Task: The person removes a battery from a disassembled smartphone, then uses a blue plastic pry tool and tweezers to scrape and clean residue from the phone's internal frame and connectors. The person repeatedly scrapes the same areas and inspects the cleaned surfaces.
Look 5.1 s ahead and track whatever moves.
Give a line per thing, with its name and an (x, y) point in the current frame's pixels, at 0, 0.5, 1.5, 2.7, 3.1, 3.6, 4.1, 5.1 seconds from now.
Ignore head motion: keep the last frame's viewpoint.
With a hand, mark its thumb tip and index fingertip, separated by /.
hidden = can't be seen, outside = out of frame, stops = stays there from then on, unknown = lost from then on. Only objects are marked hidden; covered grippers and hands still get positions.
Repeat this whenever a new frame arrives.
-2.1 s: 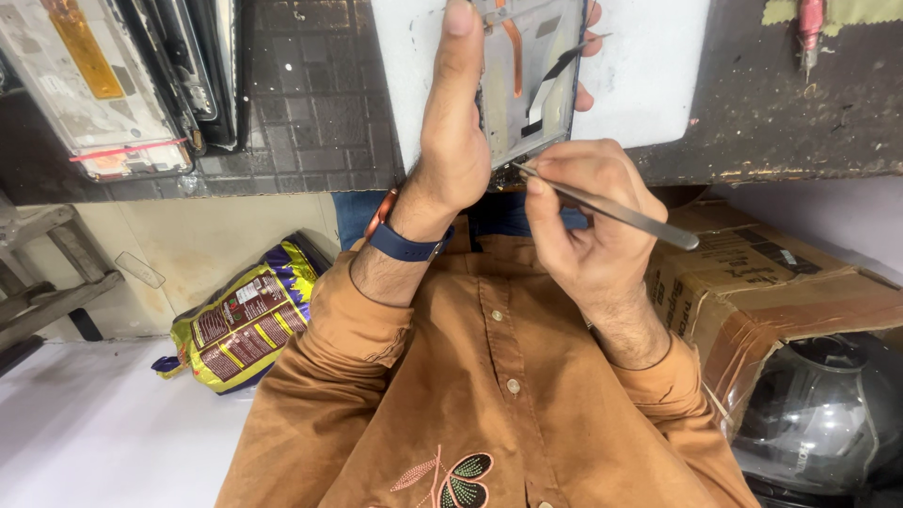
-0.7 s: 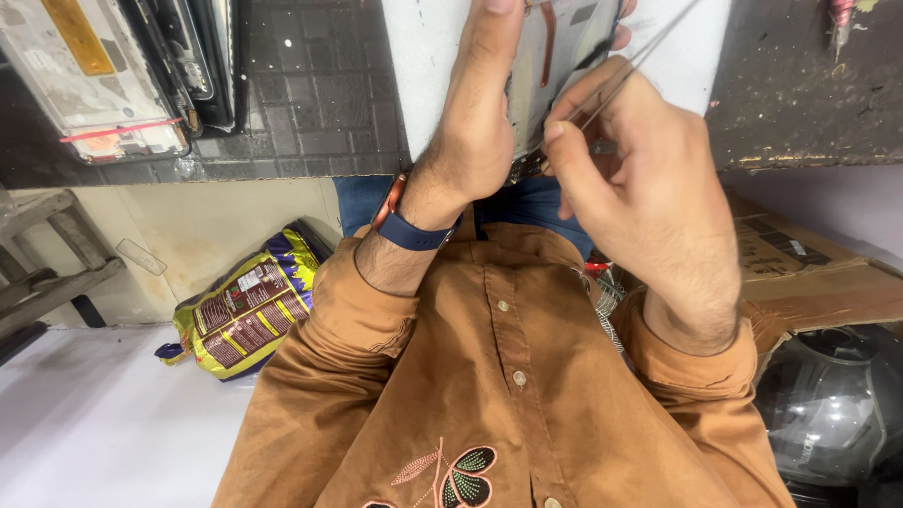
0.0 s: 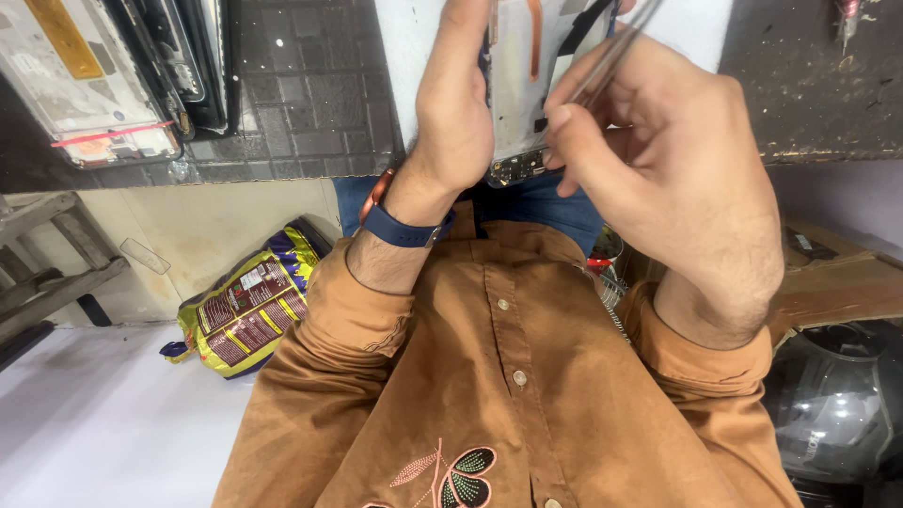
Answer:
blue smartphone frame: (533, 59) (540, 62) (549, 62) (560, 29) (538, 61) (546, 64) (548, 58) (544, 47)
metal tweezers: (604, 68) (654, 107) (638, 155) (547, 69) (603, 77) (563, 162) (510, 199) (788, 106)
left hand: (492, 48)/outside (483, 34)/outside (496, 28)/outside (513, 40)/outside (491, 35)/outside outside/(576, 11) (512, 3)/(571, 7) outside
right hand: (560, 107)/(563, 105) (548, 136)/(562, 117) (545, 145)/(551, 132) (529, 117)/(554, 106) (552, 126)/(554, 112) (583, 161)/(575, 143) (534, 168)/(529, 141) (714, 110)/(732, 105)

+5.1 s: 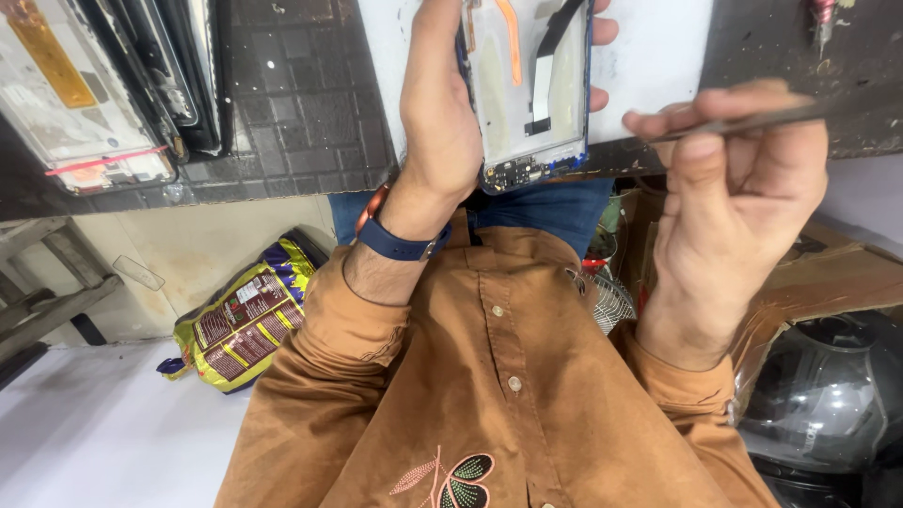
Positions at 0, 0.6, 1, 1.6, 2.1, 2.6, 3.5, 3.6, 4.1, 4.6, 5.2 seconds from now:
blue smartphone frame: (528, 63) (531, 35) (530, 30) (527, 37) (524, 41) (518, 47) (521, 49) stops
metal tweezers: (762, 121) (713, 120) (747, 137) (515, 200) (619, 146) (755, 75) (679, 170) (659, 172) (646, 174) (637, 174) (663, 184)
right hand: (691, 126)/(710, 120) (599, 164)/(628, 135) (632, 181)/(663, 154) (505, 175)/(516, 164) (564, 129)/(583, 134) (696, 127)/(682, 120) (590, 179)/(632, 171) (565, 177)/(622, 168) (563, 163)/(600, 157) (562, 157)/(584, 148) (578, 161)/(585, 159)

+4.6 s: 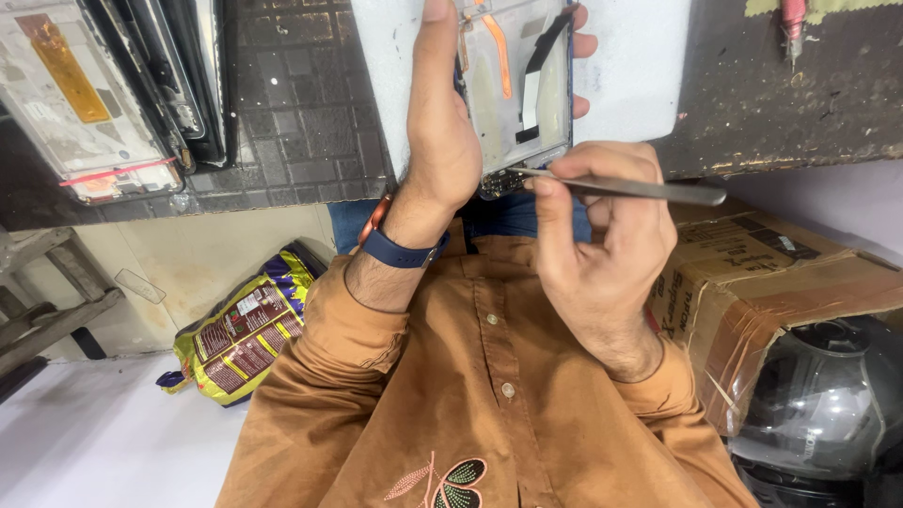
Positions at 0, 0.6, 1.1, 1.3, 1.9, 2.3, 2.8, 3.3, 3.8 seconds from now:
blue smartphone frame: (514, 71) (513, 75) (521, 75) (523, 74) (463, 22) (508, 144) (510, 146) (514, 156) (518, 171)
metal tweezers: (618, 186) (640, 195) (591, 191) (606, 205) (784, 246) outside outside (878, 374) (852, 374)
left hand: (419, 10)/(548, 3) (419, 2)/(550, 9) (445, 9)/(553, 14) outside/(556, 8) (489, 66)/(507, 46) (638, 187)/(518, 84) (643, 196)/(636, 70) (642, 199)/(632, 109) (642, 221)/(570, 188)
right hand: (548, 170)/(568, 162) (561, 175)/(567, 172) (515, 178)/(521, 174) (524, 191)/(531, 180) (727, 222)/(783, 200) (818, 303)/outside (777, 275)/outside (752, 280)/(870, 280) (737, 282)/(854, 286)

